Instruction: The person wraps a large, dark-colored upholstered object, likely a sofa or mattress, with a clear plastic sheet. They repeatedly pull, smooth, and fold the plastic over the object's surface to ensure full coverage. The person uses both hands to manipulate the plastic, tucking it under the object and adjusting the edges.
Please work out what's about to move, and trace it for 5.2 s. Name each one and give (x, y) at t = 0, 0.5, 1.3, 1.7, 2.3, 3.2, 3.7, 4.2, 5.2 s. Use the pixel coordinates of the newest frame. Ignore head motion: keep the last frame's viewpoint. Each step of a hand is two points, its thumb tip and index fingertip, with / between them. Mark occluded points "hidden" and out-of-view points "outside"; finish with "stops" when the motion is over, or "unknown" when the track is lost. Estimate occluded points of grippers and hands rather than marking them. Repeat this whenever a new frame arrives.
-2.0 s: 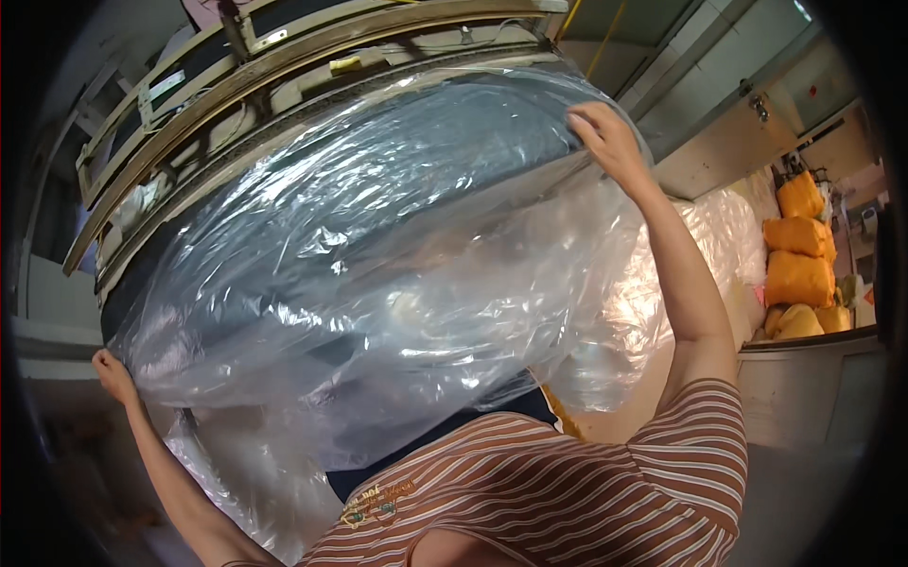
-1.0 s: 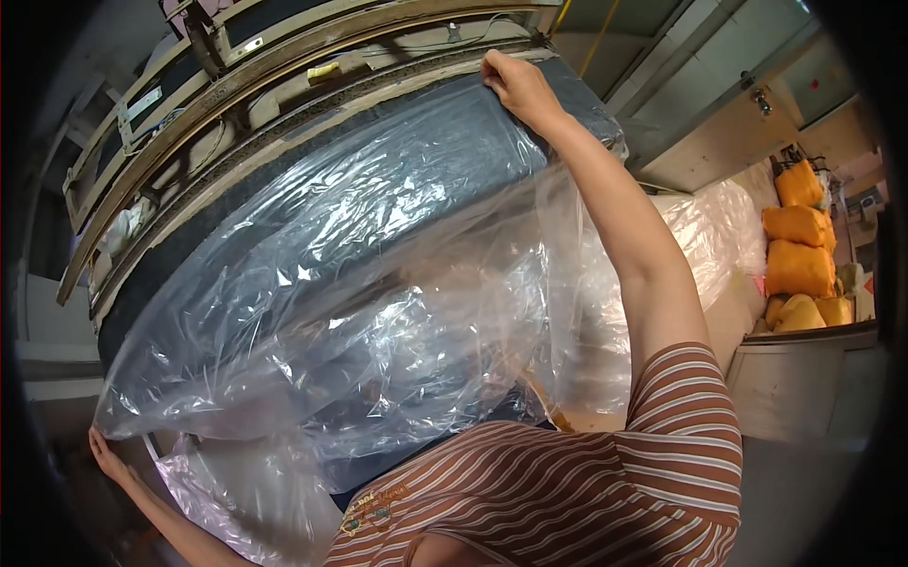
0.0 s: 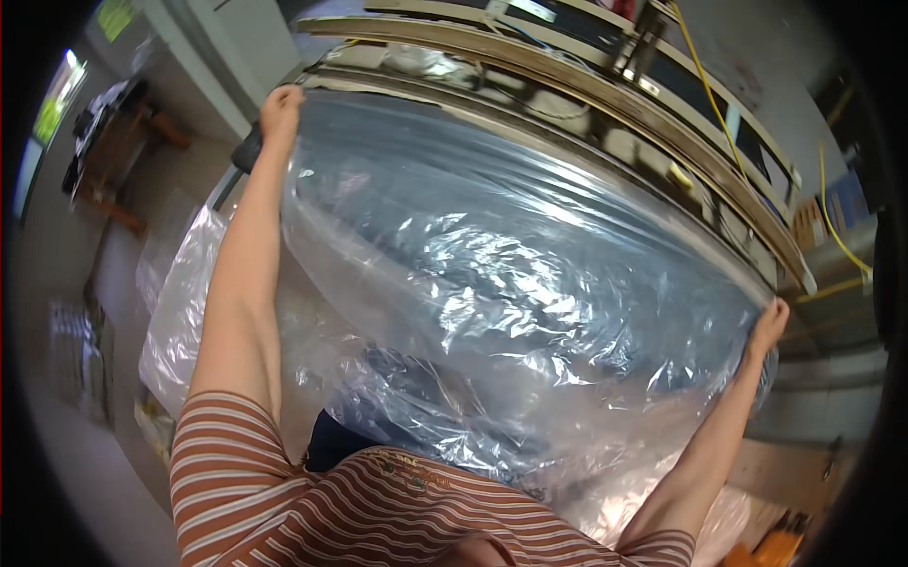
clear plastic sheet: (497, 298) (514, 272) (532, 277) (468, 285) (555, 365) (594, 401) (593, 394) (597, 397) (597, 383)
left hand: (294, 89)/(296, 88) (354, 66)/(350, 66) (261, 76)/(273, 74) (209, 86)/(205, 72) (540, 196)/(528, 190) (499, 173)/(493, 170) (633, 443)/(629, 430) (634, 440)/(641, 422) (635, 409)/(639, 396)
right hand: (776, 300)/(776, 298) (782, 296)/(784, 301) (805, 308)/(797, 298) (650, 449)/(645, 456) (599, 406)/(622, 402) (697, 491)/(680, 498) (669, 467)/(665, 449) (683, 448)/(689, 442) (713, 401)/(722, 399)

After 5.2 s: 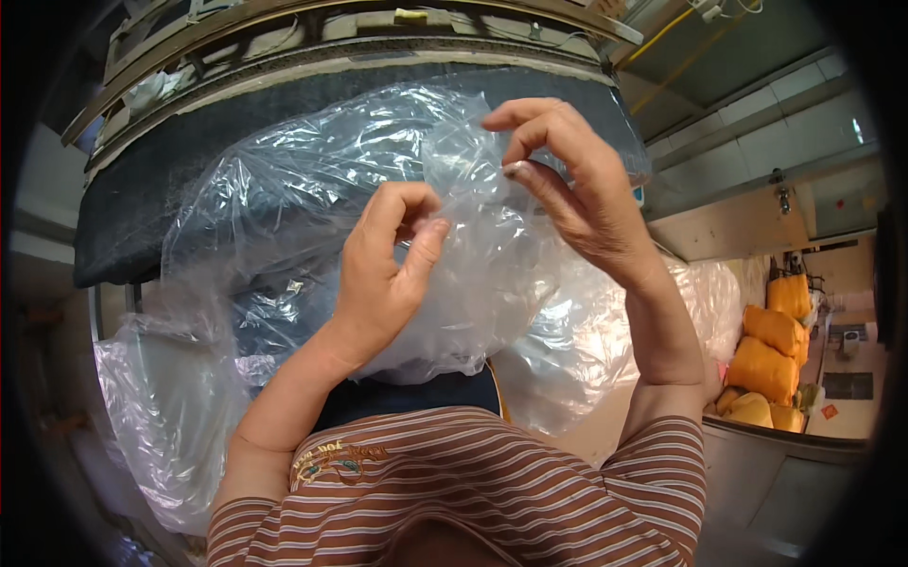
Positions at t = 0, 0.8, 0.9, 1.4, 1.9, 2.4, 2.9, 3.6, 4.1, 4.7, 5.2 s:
clear plastic sheet: (362, 227) (370, 227) (370, 219) (373, 177) (381, 164) (390, 165) (405, 167) (429, 191) (403, 202) (392, 234) (307, 192)
left hand: (440, 227)/(434, 212) (399, 192)/(393, 193) (398, 166)/(393, 175) (374, 57)/(367, 68) (386, 39)/(365, 58) (384, 45)/(368, 54) (396, 74)/(398, 73) (284, 137)/(276, 141) (163, 244)/(158, 247) (190, 340)/(190, 342) (129, 151)/(135, 153)
right hand: (516, 161)/(519, 150) (476, 100)/(471, 102) (490, 69)/(489, 79) (456, 43)/(460, 48) (475, 41)/(495, 39) (516, 32)/(515, 45) (531, 61)/(489, 77) (629, 117)/(633, 119) (534, 98)/(538, 98) (502, 84)/(512, 79) (485, 48)/(489, 51)

